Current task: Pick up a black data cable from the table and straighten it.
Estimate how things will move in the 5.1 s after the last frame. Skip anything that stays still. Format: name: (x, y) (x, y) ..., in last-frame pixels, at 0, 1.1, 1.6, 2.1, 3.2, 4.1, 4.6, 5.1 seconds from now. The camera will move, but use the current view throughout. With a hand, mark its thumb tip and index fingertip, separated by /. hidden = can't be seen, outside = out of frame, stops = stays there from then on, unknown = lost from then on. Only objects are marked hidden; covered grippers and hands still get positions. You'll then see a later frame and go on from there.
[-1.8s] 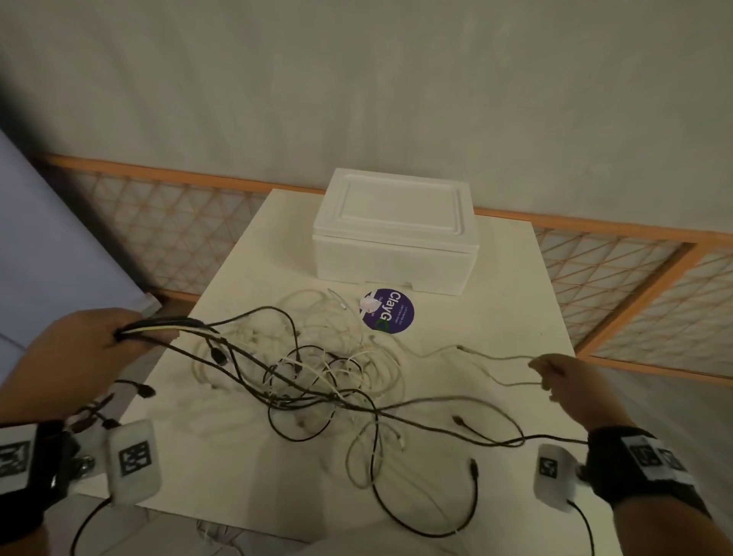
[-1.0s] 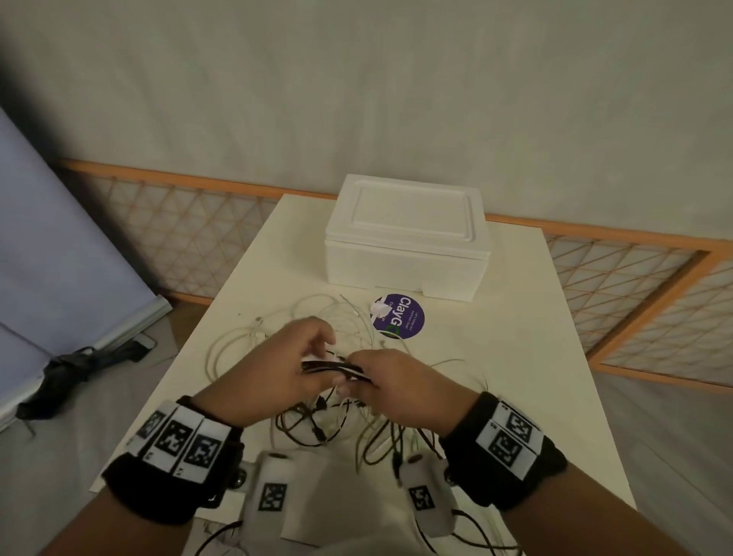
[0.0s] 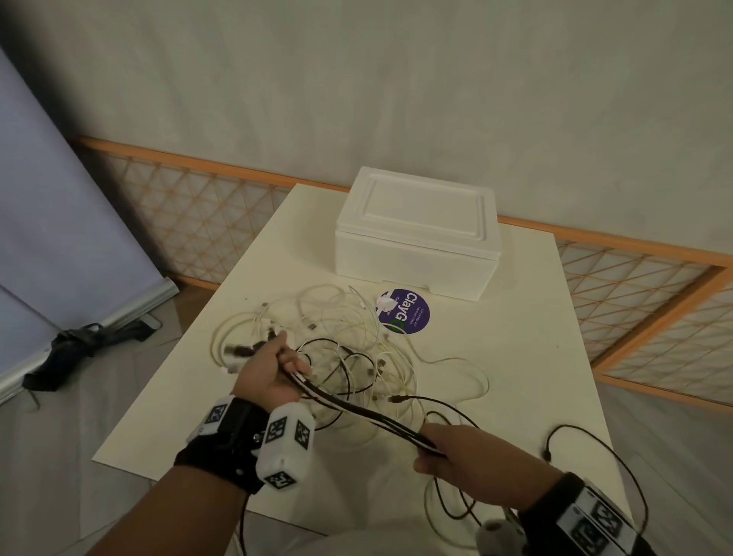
bundle of black and white cables: (349, 408) (322, 421) (320, 419) (343, 398) (345, 401) (320, 436) (341, 424) (333, 404)
left hand: (289, 332)/(283, 352) (284, 338)/(277, 369) (309, 346)/(301, 364) (325, 325)/(344, 340) (273, 297)/(275, 344) (278, 319)/(263, 359) (341, 330)/(362, 335) (353, 337)/(369, 346)
right hand: (409, 460)/(426, 456) (445, 389)/(442, 387) (426, 398)/(429, 405) (365, 352)/(367, 351) (405, 436)/(404, 424) (420, 354)/(413, 367) (361, 425)/(358, 416) (358, 332)/(352, 332)

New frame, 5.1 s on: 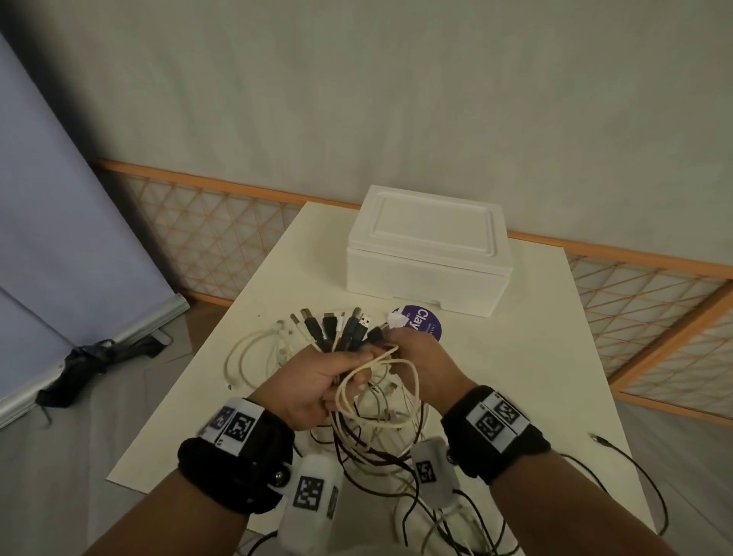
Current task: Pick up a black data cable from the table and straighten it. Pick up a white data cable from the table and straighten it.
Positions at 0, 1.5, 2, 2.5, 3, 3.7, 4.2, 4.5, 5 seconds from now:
bundle of black and white cables: (349, 424) (337, 405) (308, 378) (330, 392) (339, 397) (355, 405) (361, 397) (380, 413) (348, 422)
left hand: (370, 357)/(386, 366) (347, 318)/(326, 337) (190, 272)/(180, 312) (233, 290)/(230, 322) (259, 301)/(259, 327) (273, 298)/(270, 332) (252, 292)/(256, 334) (297, 301)/(298, 344) (207, 310)/(204, 357)
right hand: (374, 350)/(367, 351) (348, 382)/(368, 326) (429, 404)/(433, 401) (463, 454)/(479, 410) (526, 453)/(539, 443) (493, 472)/(492, 463) (638, 500)/(667, 504) (506, 411)/(532, 367) (503, 458)/(509, 461)

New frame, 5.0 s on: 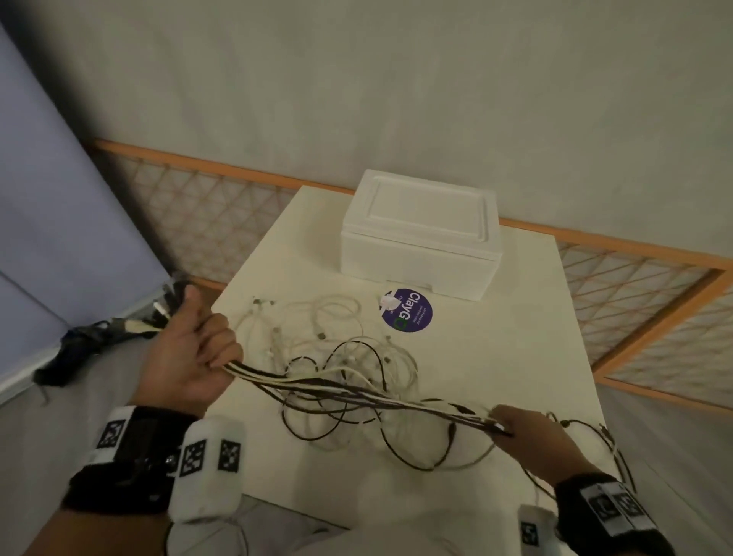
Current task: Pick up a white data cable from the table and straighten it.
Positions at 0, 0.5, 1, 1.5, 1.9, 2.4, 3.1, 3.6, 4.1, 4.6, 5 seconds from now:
bundle of black and white cables: (338, 392) (358, 394) (341, 448) (331, 488) (305, 443) (313, 437) (304, 430) (337, 401) (353, 394) (354, 372) (357, 374)
black data cable: (332, 387) (332, 387) (332, 387) (332, 387) (344, 349) (350, 295) stops
white data cable: hidden hidden (256, 323) (256, 323) (256, 323) (256, 323) (276, 333) (401, 390) (338, 322) (399, 361) (342, 307)
tangle of white cables: (349, 367) (349, 367) (349, 367) (349, 367) (369, 342) (369, 311) stops
left hand: (203, 283)/(200, 326) (333, 294)/(325, 332) (275, 375)/(282, 396) (287, 416)/(278, 434) (271, 379)/(269, 401) (273, 371)/(269, 386) (279, 358)/(290, 366) (302, 330)/(315, 334) (343, 332)/(343, 331) (302, 301)/(309, 301) (352, 325)/(352, 319)
right hand: (485, 430)/(491, 432) (345, 446)/(338, 366) (426, 458)/(453, 483) (364, 458)/(349, 454) (367, 384)/(360, 357) (341, 355)/(327, 344) (303, 346)/(293, 342) (455, 407)/(449, 416) (345, 334)/(342, 329) (434, 390)/(439, 400) (350, 328)/(347, 316)

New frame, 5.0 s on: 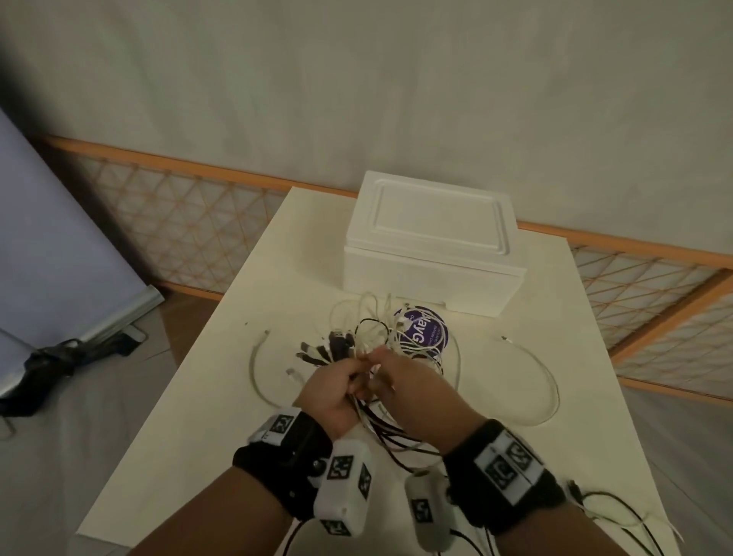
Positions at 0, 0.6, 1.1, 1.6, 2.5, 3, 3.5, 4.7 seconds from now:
bundle of black and white cables: (380, 430) (380, 432) (375, 442) (365, 443) (358, 469) (349, 470) (333, 453) (329, 490)
white data cable: (372, 373) (461, 447) (360, 382) (377, 448) (366, 465) (358, 477) (341, 464) hidden
left hand: (369, 366)/(371, 363) (342, 344)/(347, 349) (356, 357)/(366, 350) (342, 360)/(353, 362) (341, 367)/(349, 375) (331, 373)/(327, 391) (303, 362)/(296, 400) (210, 409)/(198, 445)
right hand: (370, 376)/(363, 358) (481, 447)/(488, 456) (360, 396)/(358, 395) (387, 445)/(391, 450) (384, 446)/(367, 437) (379, 453)/(369, 449) (367, 448)/(367, 447) (460, 522)/(465, 515)

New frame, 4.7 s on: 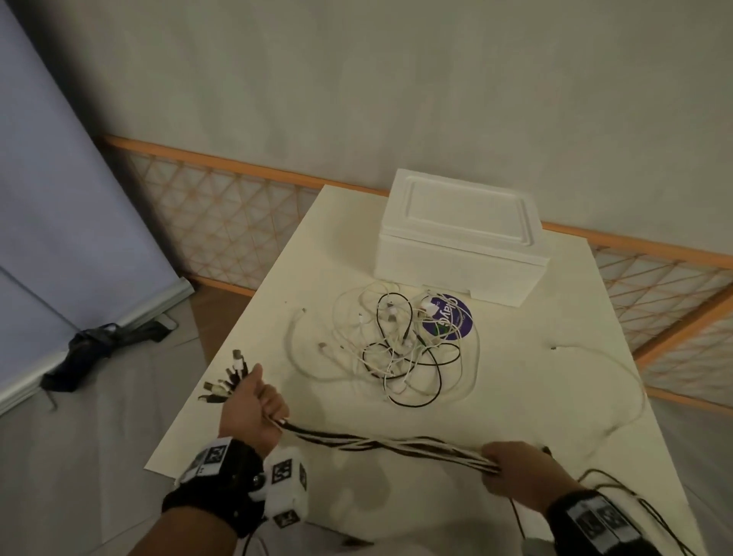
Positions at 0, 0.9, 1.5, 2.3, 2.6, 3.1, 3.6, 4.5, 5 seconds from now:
bundle of black and white cables: (366, 443) (340, 438) (387, 378) (401, 385) (407, 360) (405, 373) (378, 411) (383, 385) (387, 392)
white data cable: (295, 358) (340, 354) (429, 290) (446, 220) (384, 199) (382, 215) (538, 255) (428, 270) (407, 305)
left hand: (262, 366)/(254, 394) (316, 371)/(328, 372) (374, 325)/(377, 317) (424, 321)/(422, 328) (408, 277)/(407, 283) (413, 302)/(415, 302) (373, 340)/(368, 343) (405, 321)/(401, 308) (364, 304)/(388, 314)
right hand: (486, 480)/(490, 476) (353, 375)/(348, 379) (431, 296)/(432, 303) (442, 255)/(451, 243) (413, 334)/(410, 334) (416, 290)/(406, 290) (599, 239)/(591, 238) (415, 318)/(416, 287) (401, 322)/(409, 342)

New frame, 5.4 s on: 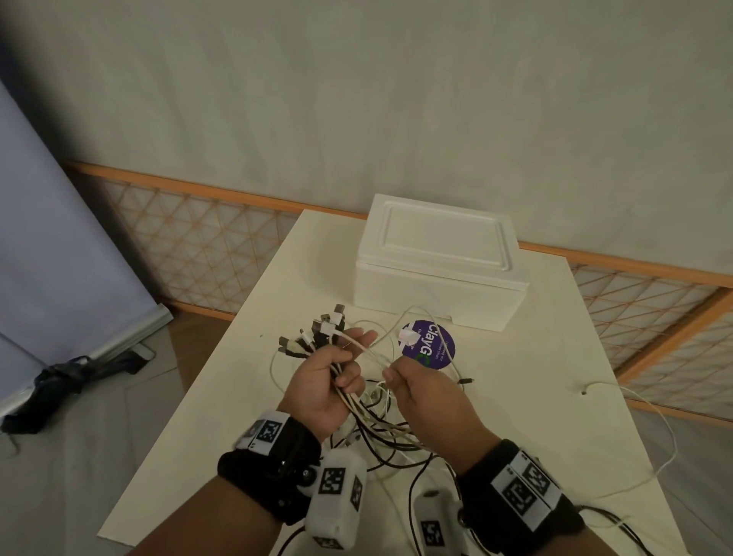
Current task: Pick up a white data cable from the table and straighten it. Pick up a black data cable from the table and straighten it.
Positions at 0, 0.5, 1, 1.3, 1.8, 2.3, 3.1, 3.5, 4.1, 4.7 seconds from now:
bundle of black and white cables: (366, 424) (335, 450) (320, 475) (324, 483) (321, 493) (330, 500) outside outside (350, 524) (385, 458)
black data cable: (345, 447) (345, 447) (345, 447) (345, 447) (345, 447) (345, 447) (345, 447) (371, 440) (422, 344) (430, 412)
white data cable: (387, 355) (441, 363) (522, 345) (556, 389) (592, 389) hidden hidden hidden hidden hidden
left hand: (352, 354)/(361, 337) (282, 354)/(278, 386) (253, 389)/(241, 423) (254, 400)/(243, 433) (256, 411)/(241, 442) (283, 411)/(260, 440) (302, 443)/(278, 483) (302, 443)/(278, 476) (324, 410)/(313, 435) (358, 345)/(380, 344)
right hand: (384, 369)/(392, 381) (458, 359)/(464, 358) (529, 324)/(533, 323) (607, 309)/(553, 314) (604, 352)/(641, 334) (478, 432)/(490, 420) (391, 533)/(408, 477) (414, 419)/(415, 421) (441, 269)/(436, 274) (426, 383)/(427, 385)

